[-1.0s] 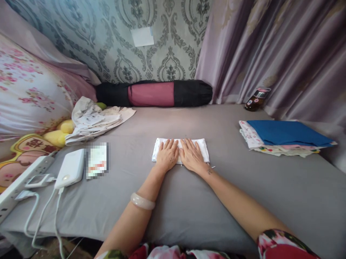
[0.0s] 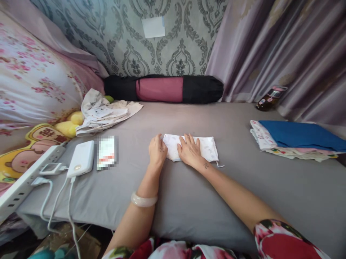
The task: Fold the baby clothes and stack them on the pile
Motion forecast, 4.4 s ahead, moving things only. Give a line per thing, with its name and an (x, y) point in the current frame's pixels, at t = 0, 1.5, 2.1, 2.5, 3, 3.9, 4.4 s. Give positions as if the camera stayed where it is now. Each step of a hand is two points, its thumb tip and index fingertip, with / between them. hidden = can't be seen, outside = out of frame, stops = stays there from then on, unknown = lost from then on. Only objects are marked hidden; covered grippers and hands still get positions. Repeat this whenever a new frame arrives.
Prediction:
left hand: (161, 141)/(162, 135) (158, 141)/(161, 133) (172, 146)/(177, 139) (171, 145)/(176, 139) (182, 147)/(182, 140) (184, 148)/(182, 140) (178, 145)/(178, 139)
right hand: (179, 145)/(180, 137) (164, 147)/(164, 136) (175, 145)/(175, 137) (177, 146)/(175, 138) (187, 148)/(188, 138) (193, 147)/(197, 139) (198, 145)/(202, 137)

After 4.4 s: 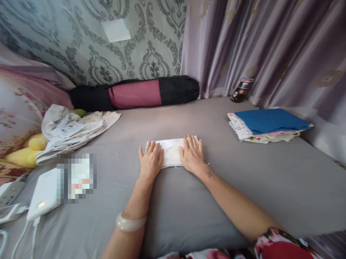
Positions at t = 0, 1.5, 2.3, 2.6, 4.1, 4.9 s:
folded white baby garment: (173, 153) (173, 151) (238, 122) (259, 116) (255, 120) (245, 115)
left hand: (162, 151)/(161, 144) (156, 152)/(150, 155) (229, 117)/(224, 121) (251, 112)/(247, 116) (259, 129)/(254, 121) (163, 147)/(158, 142)
right hand: (181, 147)/(185, 138) (195, 147)/(198, 151) (278, 116)/(277, 119) (301, 107)/(301, 106) (285, 109)/(279, 112) (249, 112)/(246, 111)

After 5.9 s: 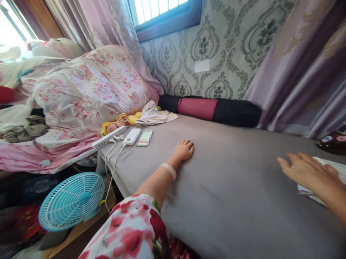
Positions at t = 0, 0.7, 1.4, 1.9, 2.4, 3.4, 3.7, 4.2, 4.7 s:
white baby shirt with hippo print: (152, 116) (152, 116) (155, 115) (167, 111) (194, 137) (213, 144) (202, 152) (207, 150) (209, 149)
left hand: (194, 147)/(194, 144) (168, 125)/(170, 126) (152, 119)/(149, 120) (166, 101)/(167, 104) (204, 123)/(205, 129) (198, 118)/(202, 117) (204, 129)/(207, 129) (199, 134)/(206, 129) (209, 131)/(209, 133)
right hand: (281, 158)/(282, 155) (219, 168)/(225, 160) (220, 167)/(224, 159) (220, 166)/(224, 160) (209, 133)/(211, 128) (225, 126)/(222, 133) (210, 133)/(215, 133) (224, 137)/(223, 135) (229, 140)/(231, 147)

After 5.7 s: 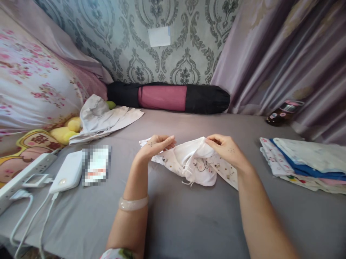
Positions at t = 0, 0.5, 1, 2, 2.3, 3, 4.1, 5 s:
white baby shirt with hippo print: (191, 161) (191, 160) (192, 157) (198, 129) (205, 129) (200, 130) (182, 210) (183, 156)
left hand: (176, 138)/(176, 146) (172, 151)/(173, 151) (172, 133)/(172, 134) (167, 99)/(166, 99) unknown
right hand: (205, 141)/(204, 143) (207, 140)/(206, 142) (213, 143)/(210, 144) (245, 103)/(237, 108) (242, 97)/(234, 103) (244, 94)/(232, 97) (208, 149)/(206, 153) (196, 132)/(196, 134)

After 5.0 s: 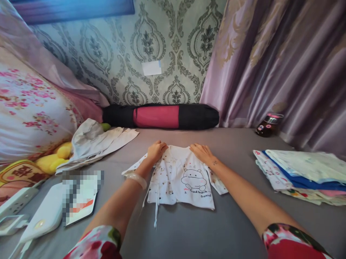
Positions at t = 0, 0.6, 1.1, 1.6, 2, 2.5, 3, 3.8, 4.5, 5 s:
white baby shirt with hippo print: (180, 176) (181, 168) stops
left hand: (167, 146)/(166, 149) (161, 143)/(157, 149) (144, 156)/(139, 160) (135, 148)/(135, 148) (132, 152)/(131, 149) (167, 151)/(168, 147) (168, 153)/(168, 148) (168, 178)/(171, 175) (175, 174)/(176, 174) (184, 183)/(187, 185)
right hand: (191, 149)/(191, 150) (200, 141)/(202, 150) (216, 171)/(219, 170) unknown

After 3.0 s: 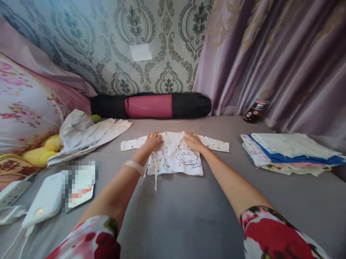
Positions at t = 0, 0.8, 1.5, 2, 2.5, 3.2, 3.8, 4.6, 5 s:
left hand: (163, 142)/(162, 137) (164, 163)/(167, 161) (170, 159)/(171, 160) (179, 166)/(182, 168) (151, 175)/(149, 165) (154, 169)/(154, 160) (146, 175)/(150, 172) (164, 153)/(166, 155) (161, 152)/(164, 152)
right hand: (185, 138)/(185, 133) (170, 163)/(171, 158) (176, 151)/(176, 151) (172, 154)/(170, 155) (192, 154)/(192, 156) (199, 171)/(200, 164) (204, 176)/(200, 172) (178, 160)/(179, 154) (172, 139)/(172, 140)

